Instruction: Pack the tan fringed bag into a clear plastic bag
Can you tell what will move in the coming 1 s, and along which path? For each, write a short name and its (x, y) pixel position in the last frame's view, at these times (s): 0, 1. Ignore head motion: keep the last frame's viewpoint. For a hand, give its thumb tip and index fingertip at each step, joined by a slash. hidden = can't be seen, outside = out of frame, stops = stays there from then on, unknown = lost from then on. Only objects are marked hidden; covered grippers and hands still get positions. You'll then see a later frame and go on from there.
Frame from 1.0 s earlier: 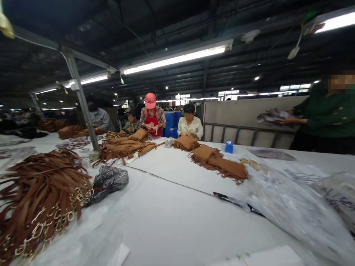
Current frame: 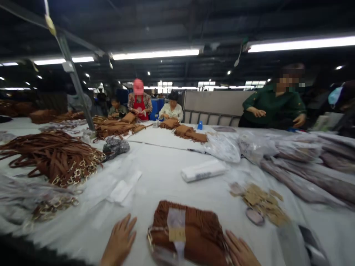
left hand: (134, 228)/(137, 217) (146, 235)/(142, 227)
right hand: (231, 250)/(220, 236) (191, 245)/(191, 242)

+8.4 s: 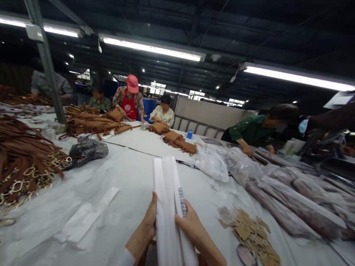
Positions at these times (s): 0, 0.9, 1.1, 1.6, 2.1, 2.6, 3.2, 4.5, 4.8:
stack of clear plastic bags: (171, 214) (169, 199) (170, 200) (161, 195) (160, 206) (160, 208) (159, 207) (164, 206) (163, 206)
left hand: (156, 189)/(173, 197) (166, 194)/(155, 184) (169, 195)/(160, 182) (150, 191)/(152, 189) (147, 199)/(142, 185) (155, 203)/(159, 201) (159, 202)/(165, 187) (163, 201)/(166, 199) (155, 195)/(156, 188)
right hand: (176, 213)/(174, 199) (173, 195)/(171, 191) (174, 196)/(172, 192) (172, 185)/(168, 181) (174, 196)/(170, 194) (173, 196)/(171, 193) (166, 203)/(171, 189) (176, 188)/(174, 182) (176, 188)/(175, 182)

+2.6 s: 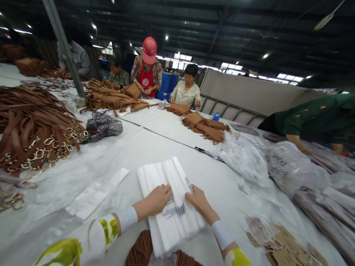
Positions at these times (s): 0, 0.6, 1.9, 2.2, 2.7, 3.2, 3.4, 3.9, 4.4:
stack of clear plastic bags: (171, 205) (171, 204) (176, 203) (176, 202) (175, 201) (177, 201) (174, 201) (175, 199) (177, 198)
left hand: (166, 198)/(171, 196) (171, 198)/(180, 181) (175, 198)/(179, 195) (167, 188)/(169, 180) (162, 169)/(160, 165) (157, 170)/(155, 162) (151, 180)/(139, 167) (185, 232)/(185, 212) (190, 247)/(188, 212)
right hand: (189, 194)/(187, 188) (180, 201)/(187, 186) (193, 184)/(191, 176) (194, 184)/(192, 175) (194, 184)/(195, 176) (195, 183)/(195, 176) (194, 183)/(194, 176) (193, 209)/(192, 200) (199, 223)/(197, 225)

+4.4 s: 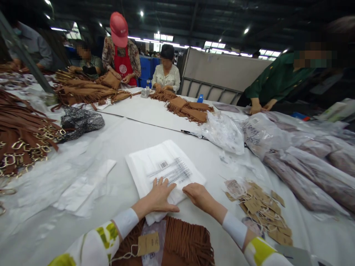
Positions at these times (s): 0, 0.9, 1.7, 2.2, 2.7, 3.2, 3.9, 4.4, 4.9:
stack of clear plastic bags: (165, 176) (166, 177) (165, 176) (165, 176) (165, 178) (166, 180) (167, 180) (166, 180) (185, 163)
left hand: (178, 211)/(176, 185) (171, 201)/(172, 192) (171, 207)/(170, 196) (170, 211)/(169, 199) (132, 195)/(153, 180) (149, 182)/(155, 182) (147, 182)/(151, 182) (147, 181)/(151, 182) (152, 160)/(157, 156)
right hand: (185, 191)/(184, 194) (184, 188)/(184, 192) (186, 187)/(184, 189) (187, 189)/(185, 192) (199, 172)/(205, 166) (188, 174)/(193, 176) (193, 177)/(192, 176) (191, 182)/(197, 170) (213, 158)/(217, 147)

